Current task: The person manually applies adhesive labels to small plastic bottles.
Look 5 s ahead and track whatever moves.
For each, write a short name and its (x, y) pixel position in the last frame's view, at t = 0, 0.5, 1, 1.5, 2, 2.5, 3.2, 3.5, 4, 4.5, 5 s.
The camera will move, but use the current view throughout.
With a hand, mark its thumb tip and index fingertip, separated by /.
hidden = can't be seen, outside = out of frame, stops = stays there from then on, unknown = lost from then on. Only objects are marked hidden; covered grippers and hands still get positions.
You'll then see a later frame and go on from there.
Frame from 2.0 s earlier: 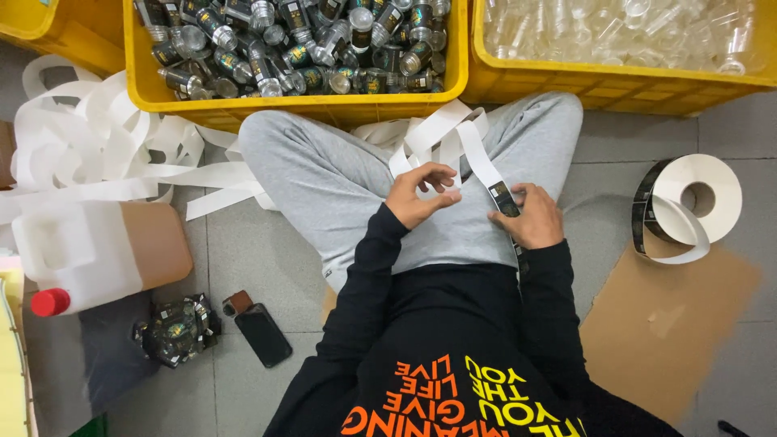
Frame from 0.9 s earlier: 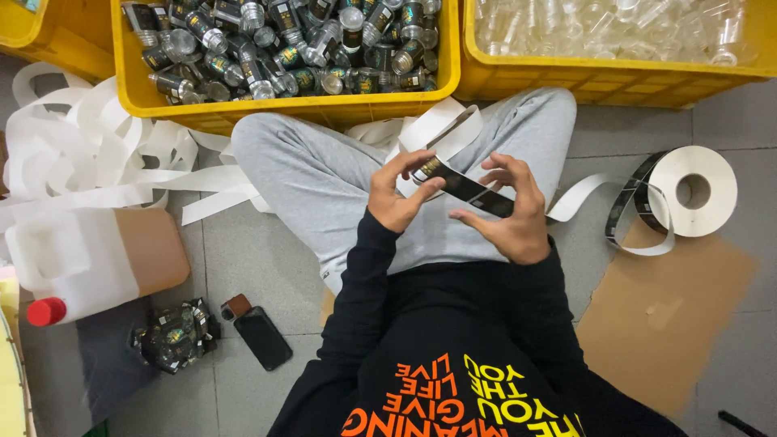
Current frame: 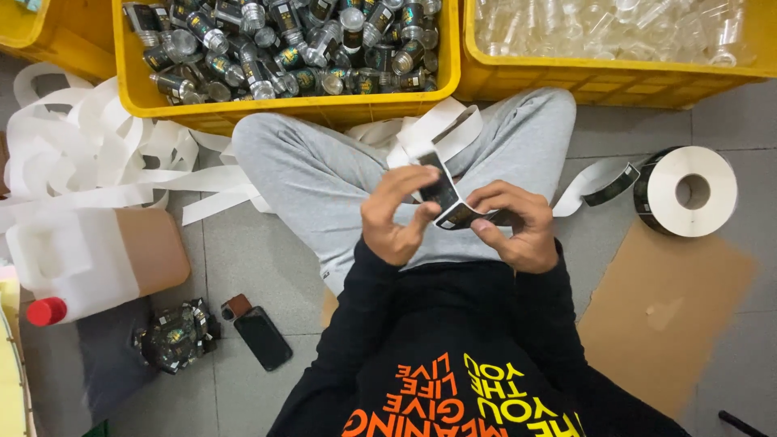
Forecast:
black adhesive label: (438, 185) (454, 211) (449, 204) (448, 203) (448, 196) (407, 185) (373, 179) (370, 183) (421, 172) (442, 191) (439, 210)
white backing strip with black labels, unwound from a roll: (461, 215) (473, 213) (476, 208) (476, 209) (480, 208) (488, 196) (487, 187) (482, 186) (478, 187) (469, 179) (469, 179)
left hand: (445, 206)/(438, 176) (460, 238)/(470, 186) (474, 247)/(473, 192) (462, 228)/(463, 190) (434, 202)/(451, 190) (379, 181)/(403, 190) (321, 180)/(355, 180) (304, 181)/(341, 178) (385, 174)/(386, 145) (424, 189)/(432, 163) (442, 236)/(431, 182)
right hand: (471, 223)/(475, 217) (459, 217)/(470, 207) (456, 202)/(479, 207) (457, 200)/(480, 207) (461, 196)/(483, 203) (477, 190)/(498, 193) (476, 183)/(496, 186) (470, 184)/(489, 186) (434, 216)/(476, 156) (441, 207)/(457, 175) (433, 217)/(444, 204)

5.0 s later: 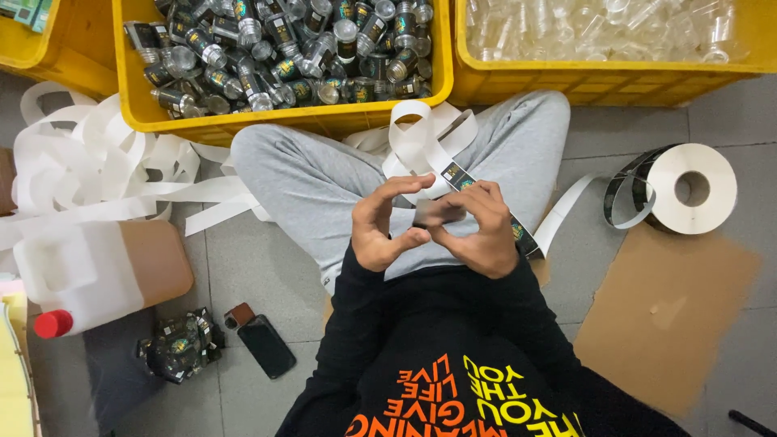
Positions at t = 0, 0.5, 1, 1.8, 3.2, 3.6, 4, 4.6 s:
black adhesive label: (431, 212) (433, 204) (425, 199) (372, 112) (387, 96) (387, 94) (383, 89) (382, 86)
small clear plastic bottle: hidden hidden hidden hidden (417, 79) (411, 60) (410, 58) (428, 69)
left hand: (434, 237)/(421, 185) (443, 229)/(409, 154) (428, 213)/(392, 155) (371, 136)/(340, 75) (387, 115)/(386, 72) (388, 117)/(382, 76) (389, 119)/(378, 74) (389, 112)/(379, 67)
right hand: (426, 220)/(436, 207) (423, 226)/(440, 200) (436, 240)/(455, 172) (546, 58)/(527, 19) (424, 28)/(396, 75) (424, 43)/(406, 66) (427, 60)/(429, 16) (415, 114)/(420, 22)

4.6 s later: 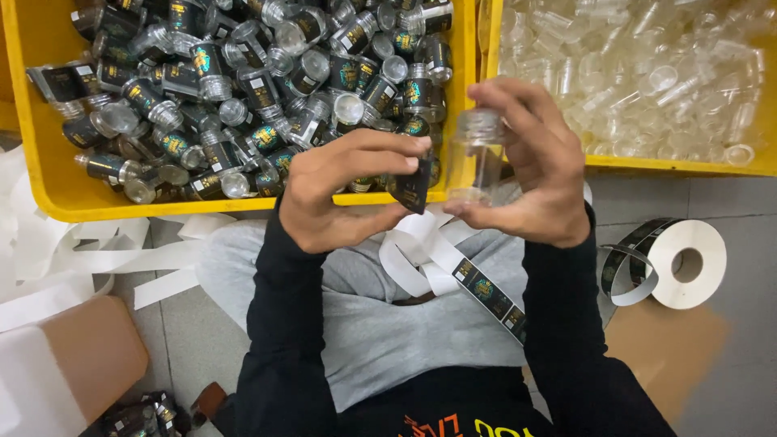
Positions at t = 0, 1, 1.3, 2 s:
black adhesive label: (412, 183) (430, 197) stops
small clear plastic bottle: (475, 158) (471, 176) stops
left hand: (415, 210)/(413, 168) (421, 212)/(442, 194) stops
right hand: (446, 207)/(474, 93) (455, 226)/(482, 138) (450, 227)/(479, 140) (448, 229)/(478, 139)

